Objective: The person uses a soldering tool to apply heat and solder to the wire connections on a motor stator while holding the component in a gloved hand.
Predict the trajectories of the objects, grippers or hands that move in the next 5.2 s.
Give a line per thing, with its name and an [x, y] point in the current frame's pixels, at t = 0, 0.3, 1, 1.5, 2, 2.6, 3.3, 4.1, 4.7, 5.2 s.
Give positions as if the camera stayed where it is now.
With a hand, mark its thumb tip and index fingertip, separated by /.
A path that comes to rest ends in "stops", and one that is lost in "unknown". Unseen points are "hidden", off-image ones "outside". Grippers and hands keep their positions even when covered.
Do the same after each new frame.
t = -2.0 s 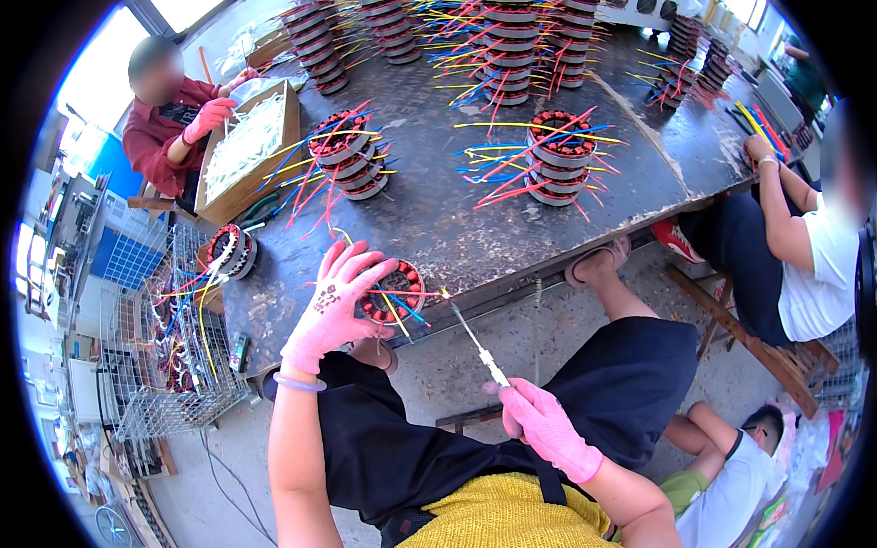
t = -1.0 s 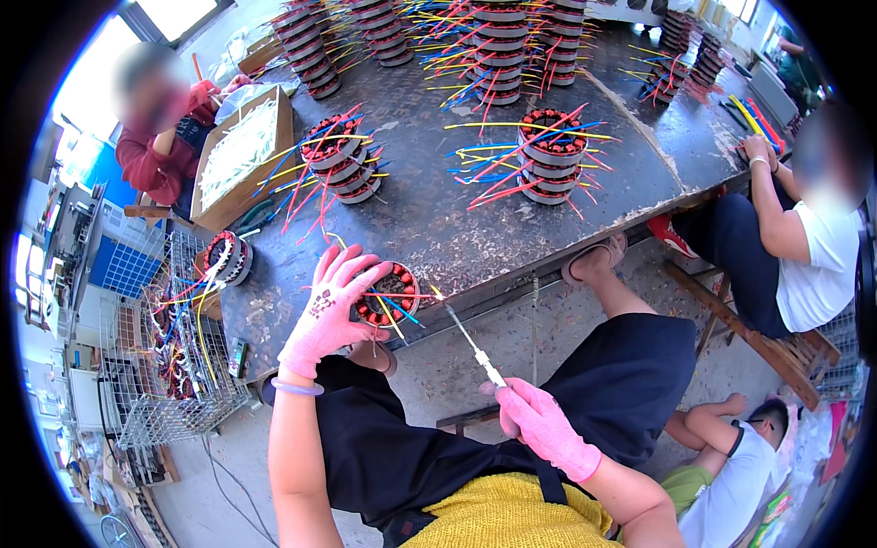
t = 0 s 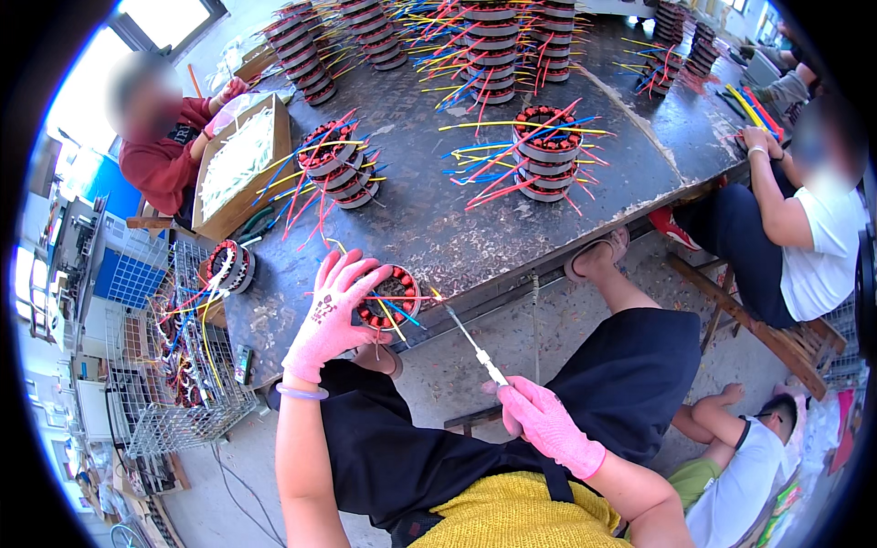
white-handled soldering torch: [486, 362] [486, 361] [497, 358] [554, 336] [563, 329] [560, 329] [579, 321] [597, 308] [576, 322] [517, 350]
motor stator with colored wires: [388, 297] [386, 297] [384, 303] [270, 159] [318, 140] [310, 145] [317, 136] stops
motor stator with colored wires: [547, 132] [547, 132] [547, 132] [547, 132] [547, 132] [547, 132] [547, 132] [532, 136] [388, 224] [378, 284]
left hand: [382, 337]/[389, 268] [382, 339]/[388, 268] [387, 340]/[381, 275] [299, 189]/[262, 140] [333, 163]/[298, 128] [326, 171]/[298, 127] [381, 219]/[363, 164] [509, 158]/[509, 100] [370, 240]/[389, 171] [367, 300]/[376, 236]
right hand: [503, 390]/[486, 395] [502, 390]/[484, 392] [514, 390]/[494, 388] [572, 363]/[571, 394] [582, 361]/[579, 391] [579, 359]/[578, 389] [594, 353]/[561, 349] [607, 345]/[570, 339] [587, 358]/[546, 359] [524, 381]/[502, 394]

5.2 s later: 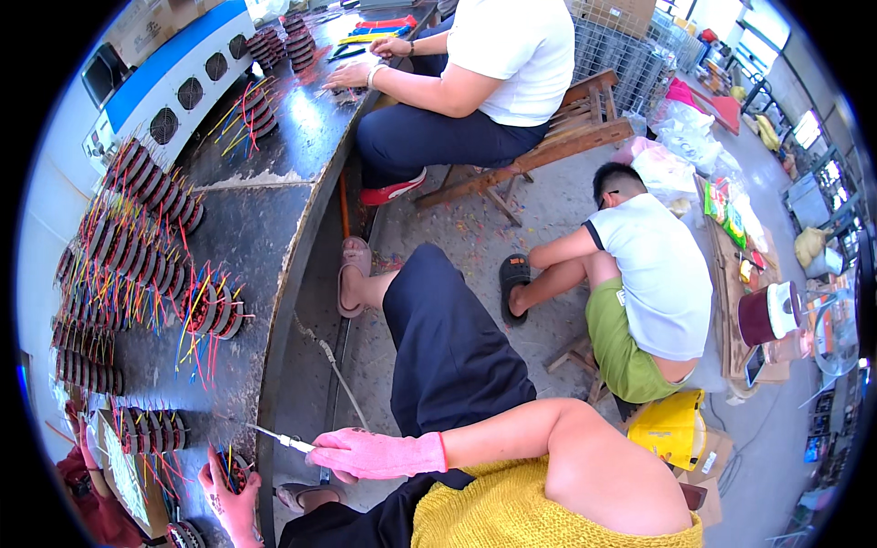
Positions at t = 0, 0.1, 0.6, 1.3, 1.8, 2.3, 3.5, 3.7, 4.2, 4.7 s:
white-handled soldering torch: [290, 443] [290, 446] [287, 451] [283, 453] [284, 453] [287, 455] [313, 451] [318, 454] [328, 450] [323, 443]
motor stator with colored wires: [232, 473] [233, 472] [233, 475] [238, 469] [241, 474] [243, 472] [252, 457] [263, 441] [269, 437] [270, 433]
left hand: [247, 484]/[206, 447] [255, 485]/[208, 446] [255, 482]/[217, 446] [269, 478]/[227, 442] [268, 482]/[238, 447] [262, 479]/[241, 449] [260, 469]/[209, 444] [263, 473]/[208, 449] [264, 473]/[211, 448] [265, 452]/[210, 445]
right hand: [311, 455]/[324, 470] [310, 458]/[325, 474] [306, 464]/[322, 477] [300, 465]/[316, 480] [302, 467]/[316, 479] [305, 468]/[322, 481] [333, 463]/[329, 467] [340, 463]/[342, 468] [349, 459]/[355, 465] [343, 454]/[348, 458]

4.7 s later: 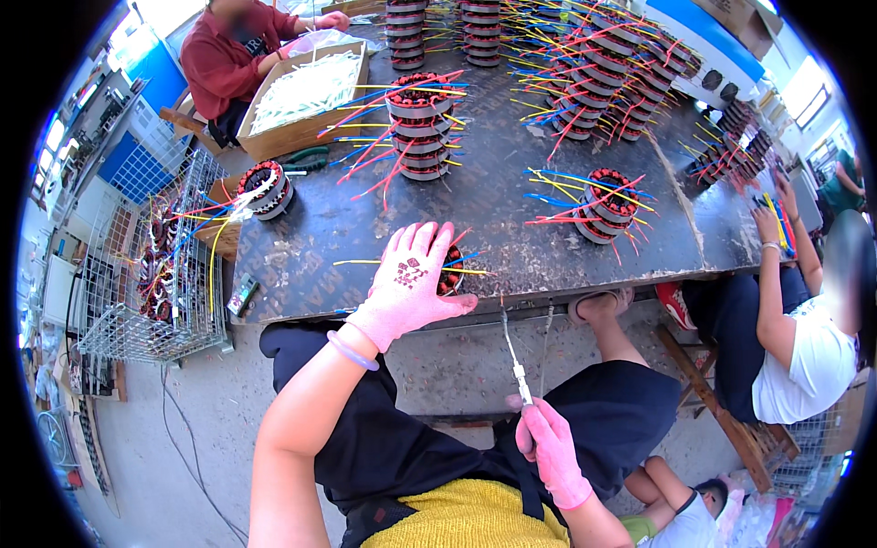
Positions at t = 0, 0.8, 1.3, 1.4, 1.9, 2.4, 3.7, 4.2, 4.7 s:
white-handled soldering torch: [521, 377] [497, 382] stops
left hand: [469, 303]/[444, 224] [430, 307]/[436, 227] stops
right hand: [528, 408]/[509, 404] [506, 410]/[488, 410] stops

